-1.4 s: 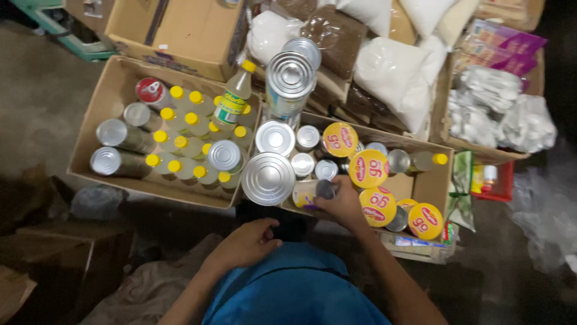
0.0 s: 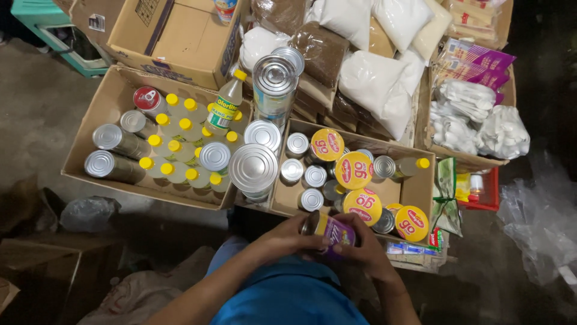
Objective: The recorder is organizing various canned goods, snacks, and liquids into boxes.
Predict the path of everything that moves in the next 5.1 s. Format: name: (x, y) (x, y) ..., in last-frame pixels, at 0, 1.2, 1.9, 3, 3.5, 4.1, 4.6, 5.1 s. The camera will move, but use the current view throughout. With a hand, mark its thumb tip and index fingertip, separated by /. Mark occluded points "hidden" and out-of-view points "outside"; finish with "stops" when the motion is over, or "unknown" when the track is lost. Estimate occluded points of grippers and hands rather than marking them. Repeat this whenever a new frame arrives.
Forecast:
purple and yellow ube can: (330, 234) (327, 241) (328, 269) (350, 204) (320, 177) (291, 135) (270, 129) (258, 120)
left hand: (326, 241)/(325, 225) (329, 218)/(340, 231) (325, 240)/(346, 251) (202, 129)/(209, 126) (226, 133)/(230, 124) (230, 134)/(235, 125) (237, 134)/(246, 125) (236, 134)/(249, 137)
right hand: (336, 249)/(335, 221) (360, 256)/(352, 240) (355, 238)/(353, 229) (357, 210)/(343, 201) (308, 199)/(321, 169) (277, 161)/(303, 116) (274, 157)/(288, 108) (273, 148)/(282, 110)

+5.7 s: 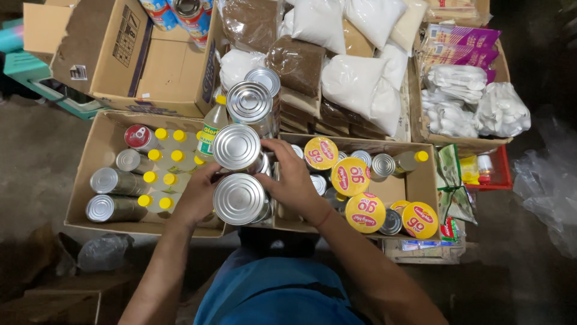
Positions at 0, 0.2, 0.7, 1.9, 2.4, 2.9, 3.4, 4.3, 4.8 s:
purple and yellow ube can: (239, 150) (242, 155) (243, 156) (317, 175) (297, 166) (258, 153) (244, 159) stops
left hand: (238, 183)/(240, 164) (239, 186)/(238, 160) (242, 196)/(247, 165) (236, 179)/(239, 149) (233, 179)/(235, 150) (234, 186)/(236, 151) (235, 188)/(238, 162) (215, 229)/(215, 209) (251, 254)/(247, 233)
right hand: (257, 177)/(262, 141) (261, 181)/(261, 137) (259, 182)/(261, 136) (323, 203)/(328, 164) (295, 186)/(311, 140) (255, 178)/(269, 132) (268, 179)/(273, 138) (396, 222)/(408, 202) (390, 226)/(402, 205)

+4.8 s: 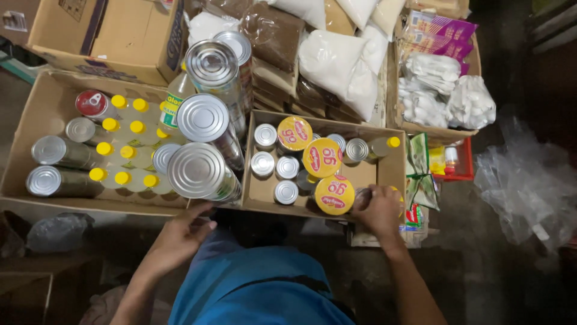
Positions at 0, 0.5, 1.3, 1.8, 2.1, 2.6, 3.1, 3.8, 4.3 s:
blue and red milk can: (362, 199) (396, 203) (372, 249) (299, 259) (3, 109) outside outside outside outside
left hand: (212, 224)/(210, 204) (265, 245)/(266, 222) (329, 262)/(362, 227) (255, 300)/(275, 195) (129, 213)/(140, 71) (79, 45)/outside (139, 1)/outside (174, 15)/outside outside
right hand: (356, 207)/(370, 187) (403, 216)/(416, 198) (411, 250)/(376, 198) (386, 271)/(367, 160) (218, 185)/(224, 63) (65, 37)/outside (164, 18)/outside outside outside

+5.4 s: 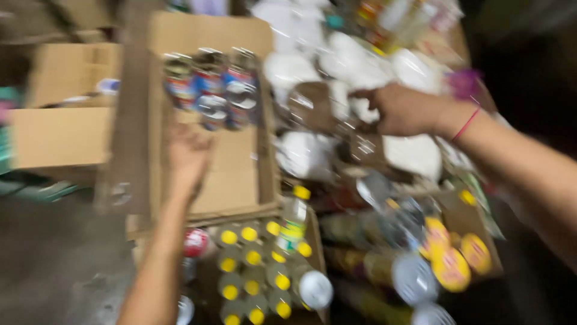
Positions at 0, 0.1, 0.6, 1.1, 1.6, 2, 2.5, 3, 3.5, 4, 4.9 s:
purple and yellow ube can: (435, 207) (435, 207) (435, 207) (418, 197) (429, 210) (492, 205) outside (565, 324) outside (537, 289) (463, 297)
left hand: (213, 140)/(191, 124) (187, 145)/(183, 134) (252, 246)/(226, 226) outside outside outside outside/(551, 301) outside outside (445, 316)/(395, 287) (400, 288)/(373, 256)
right hand: (359, 135)/(351, 95) (401, 147)/(395, 107) (476, 209)/(464, 194) (416, 210)/(421, 189) (423, 218)/(433, 196) (493, 212)/(500, 189) (565, 324)/outside (545, 313)/(533, 262) (517, 298)/(480, 267) (505, 293)/(515, 231) (440, 296)/(450, 235)

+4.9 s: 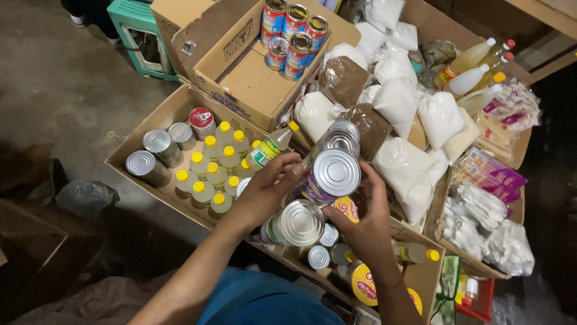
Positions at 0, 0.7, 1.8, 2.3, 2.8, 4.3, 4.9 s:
purple and yellow ube can: (378, 227) (378, 227) (415, 240) (415, 285) (429, 281) (348, 157) (401, 175)
left hand: (297, 169)/(298, 157) (273, 187)/(274, 170) (281, 218)/(279, 203) outside/(416, 284) (412, 306)/(410, 255) (323, 197)/(317, 144) (323, 201)/(314, 141)
right hand: (323, 208)/(358, 163) (412, 245)/(415, 237) (412, 253)/(431, 242) (441, 303)/(399, 279) (412, 314)/(399, 249) (325, 190)/(355, 147) (388, 210)/(427, 158)

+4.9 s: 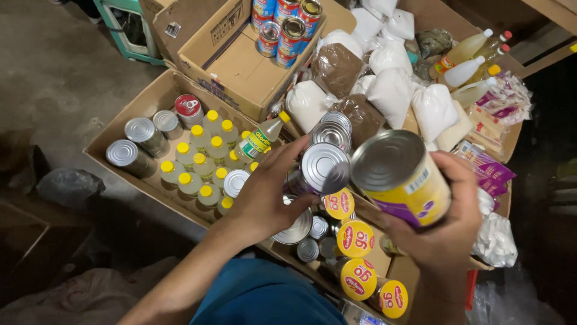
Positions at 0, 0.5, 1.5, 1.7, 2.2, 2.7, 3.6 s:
purple and yellow ube can: (401, 179) (373, 176) (358, 141) stops
left hand: (315, 202)/(307, 137) (319, 207)/(310, 136) (308, 208)/(302, 144) (296, 199)/(282, 143) (260, 223)/(245, 187) (251, 223)/(239, 195) (258, 226)/(250, 201)
right hand: (385, 216)/(430, 161) (361, 201)/(419, 136) (408, 227)/(419, 194) (400, 230)/(399, 222) (347, 240)/(362, 234) (353, 256)/(356, 257) (363, 252)/(376, 240)

